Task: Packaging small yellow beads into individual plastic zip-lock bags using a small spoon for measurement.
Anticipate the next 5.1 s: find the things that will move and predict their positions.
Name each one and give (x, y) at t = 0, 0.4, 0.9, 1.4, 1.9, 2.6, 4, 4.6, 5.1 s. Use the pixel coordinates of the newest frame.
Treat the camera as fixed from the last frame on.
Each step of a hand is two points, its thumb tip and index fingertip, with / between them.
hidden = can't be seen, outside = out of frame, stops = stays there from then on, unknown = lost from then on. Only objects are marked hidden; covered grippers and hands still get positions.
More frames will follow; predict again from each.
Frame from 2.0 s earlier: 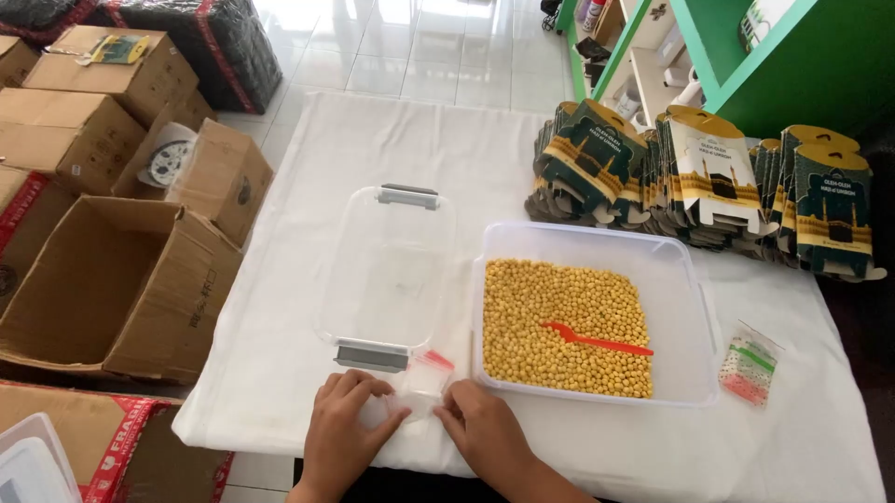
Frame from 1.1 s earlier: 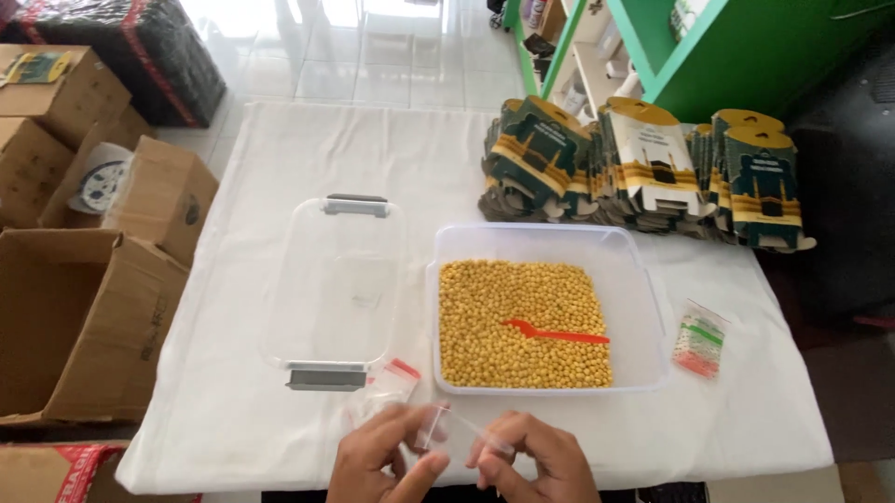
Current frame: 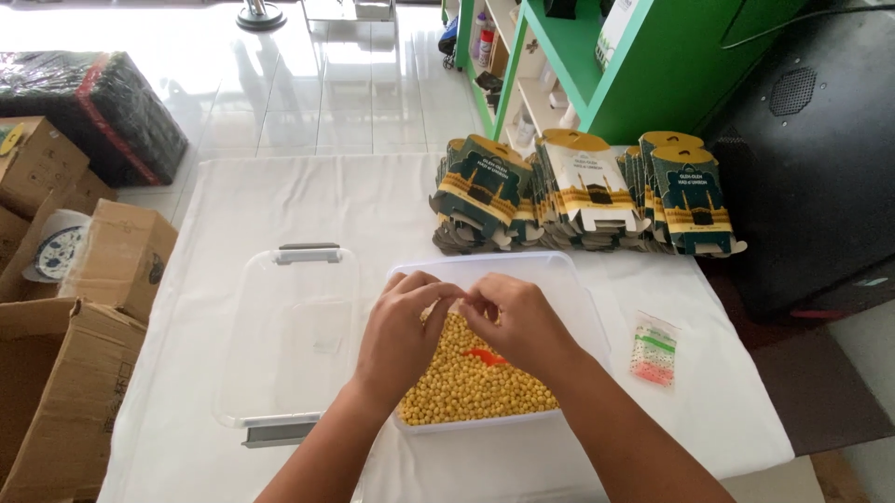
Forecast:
small red plastic spoon: (488, 358) (488, 358) (488, 358) (488, 358) (488, 358) (488, 358) (488, 358) (492, 346) (499, 327)
left hand: (450, 300)/(461, 296) (454, 303)/(448, 291) (463, 302)/(455, 309) (454, 300)/(460, 307) (449, 315)/(436, 327) (452, 303)/(447, 312) (466, 314)/(460, 294) stops
right hand: (459, 308)/(466, 313) (462, 311)/(469, 320) (454, 304)/(476, 319) (453, 307)/(467, 321) (463, 306)/(475, 322) (467, 294)/(452, 299) (505, 312)/(500, 317) (508, 340)/(505, 348) (516, 315)/(513, 331)

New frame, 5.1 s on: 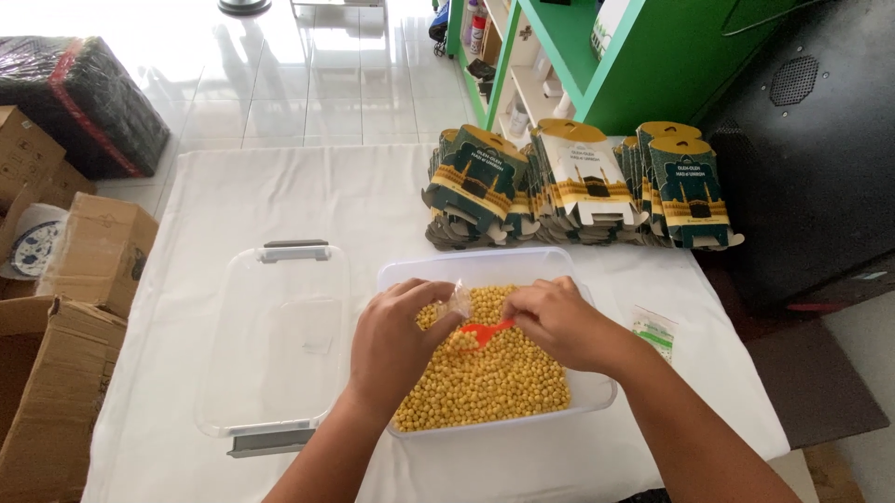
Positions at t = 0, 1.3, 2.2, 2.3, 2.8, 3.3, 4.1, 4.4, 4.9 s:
small clear zip-lock bag: (453, 303) (453, 306) (441, 300) (446, 301) (446, 320) (451, 318) (467, 322) stops
small red plastic spoon: (496, 327) (522, 289) (496, 325) (486, 339) (484, 355) stops
left hand: (462, 314)/(454, 292) (461, 313)/(461, 289) (443, 300)/(458, 280) (446, 307)/(462, 278) (466, 325)/(465, 255) (465, 316)/(456, 286) (479, 341)/(461, 323) (480, 338)/(457, 327) (484, 340)/(465, 324)
right hand: (513, 314)/(510, 331) (558, 271)/(547, 293) (518, 323)/(516, 330) (514, 319)/(507, 333) (457, 320)/(459, 310) (459, 320)/(471, 324) (476, 313)/(481, 323) (466, 331)/(472, 321) (464, 345)/(473, 330)

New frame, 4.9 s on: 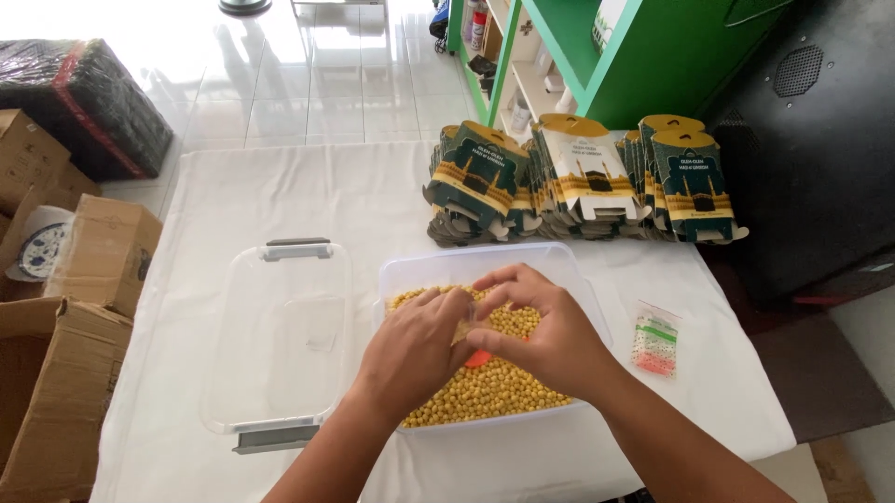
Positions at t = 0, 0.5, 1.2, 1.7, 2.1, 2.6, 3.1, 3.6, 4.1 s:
small clear zip-lock bag: (466, 321) (461, 320) (459, 321) (456, 309) (465, 304) (460, 303) (452, 307) (453, 317) (451, 315)
small red plastic spoon: (481, 358) (481, 358) (481, 358) (481, 358) (493, 345) (482, 328) (493, 326) (504, 281) (484, 283)
left hand: (487, 335)/(468, 319) (470, 320)/(471, 299) (473, 324)/(469, 295) (475, 317)/(464, 291) (476, 317)/(464, 289) (471, 312)/(457, 285) (467, 313)/(456, 290) (470, 328)/(457, 299) (470, 324)/(453, 298)
right hand: (466, 340)/(476, 325) (461, 327)/(469, 325) (465, 314)/(467, 324) (504, 319)/(505, 317) (516, 344)/(514, 342) (510, 319)/(510, 330) (524, 316)/(513, 330) (543, 272)/(535, 291) (525, 271)/(530, 284)

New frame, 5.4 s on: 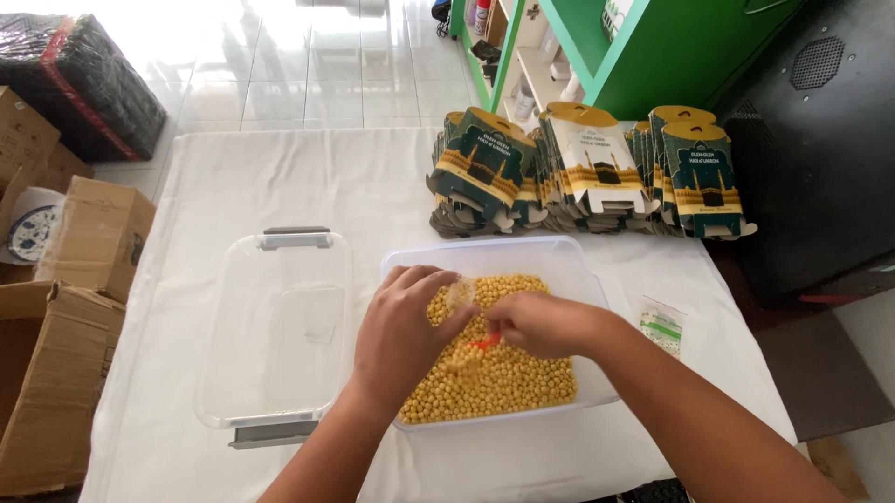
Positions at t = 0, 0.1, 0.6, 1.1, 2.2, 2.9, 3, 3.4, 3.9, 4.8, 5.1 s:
small red plastic spoon: (491, 340) (493, 330) (529, 294) (516, 279) (498, 340) (482, 337) stops
left hand: (472, 305)/(457, 278) (470, 312)/(458, 280) (468, 315)/(458, 282) (473, 319)/(459, 289) (473, 296)/(444, 288) (460, 292)/(456, 287) stops
right hand: (507, 336)/(497, 342) (510, 324)/(503, 331) (545, 287)/(542, 299) (537, 269)/(534, 277) (512, 328)/(513, 335) (466, 306)/(475, 309) (464, 306)/(476, 308) (472, 298)/(476, 295) (477, 278)/(477, 279) (479, 286)/(482, 292) (478, 289)/(481, 290)

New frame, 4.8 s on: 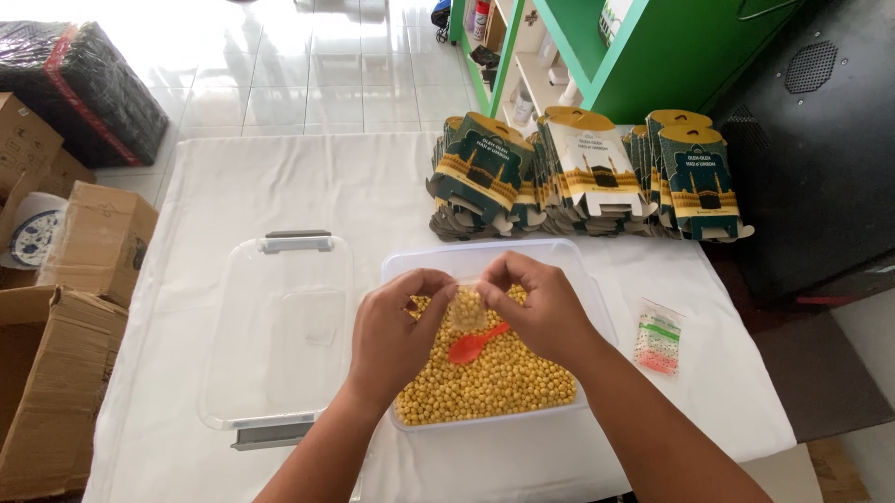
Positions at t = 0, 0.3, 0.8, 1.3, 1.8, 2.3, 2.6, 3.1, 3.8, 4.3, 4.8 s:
small clear zip-lock bag: (467, 306) (467, 308) (462, 309) (465, 312) (466, 313) (467, 313) (465, 311) (454, 308) (306, 311) (317, 383) (318, 389)
left hand: (454, 288)/(453, 288) (455, 291)/(457, 291) (451, 287)/(452, 292) (455, 288)/(456, 296) (460, 296)/(458, 293) (461, 294)/(459, 297) (459, 291)/(458, 296) (441, 282)/(442, 293) (300, 319)/(297, 301) (299, 405)/(309, 396) (337, 438)/(327, 450)
right hand: (478, 290)/(482, 296) (478, 293)/(480, 294) (475, 288)/(478, 297) (473, 294)/(478, 297) (470, 295)/(476, 297) (467, 295)/(472, 295) (470, 296)/(475, 298) (473, 288)/(476, 295) (464, 295)/(471, 293) (464, 293)/(476, 296) (458, 334)/(460, 336)

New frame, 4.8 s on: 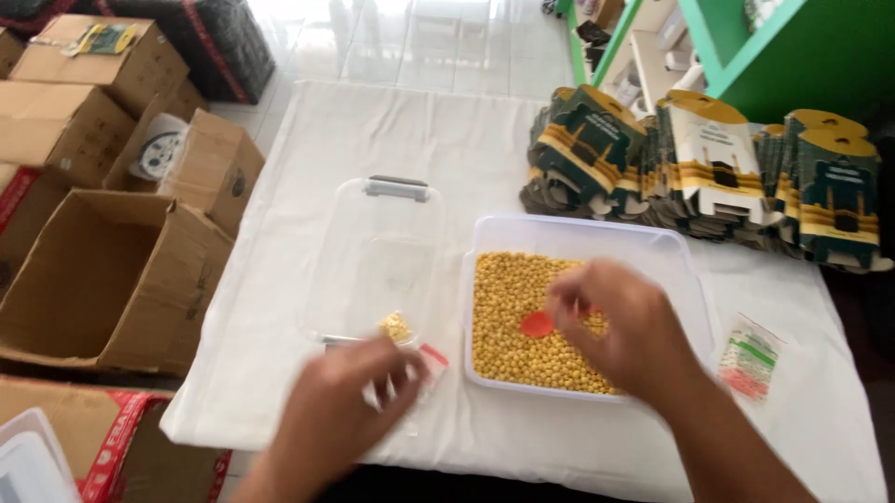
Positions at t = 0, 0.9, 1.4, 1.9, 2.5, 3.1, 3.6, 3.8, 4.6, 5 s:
small clear zip-lock bag: hidden (391, 406) (478, 329) (529, 276) (531, 254) (544, 247) (575, 278) (572, 281) (577, 281) (579, 287)
left hand: (426, 375)/(416, 383) (351, 385)/(353, 396) (459, 332)/(451, 339) (521, 251)/(518, 225) (528, 248)/(526, 243) (545, 244)/(539, 249) (573, 279)/(581, 267) (573, 279)/(572, 246) (573, 288)/(576, 265) (583, 301)/(584, 271)
right hand: (555, 304)/(557, 307) (402, 398)/(397, 388) (499, 320)/(500, 318) (538, 245)/(537, 248) (535, 253)/(534, 259) (530, 264)/(538, 275) (574, 289)/(570, 305) (571, 287)/(584, 310) (581, 286)/(577, 283) (583, 277)/(589, 295)

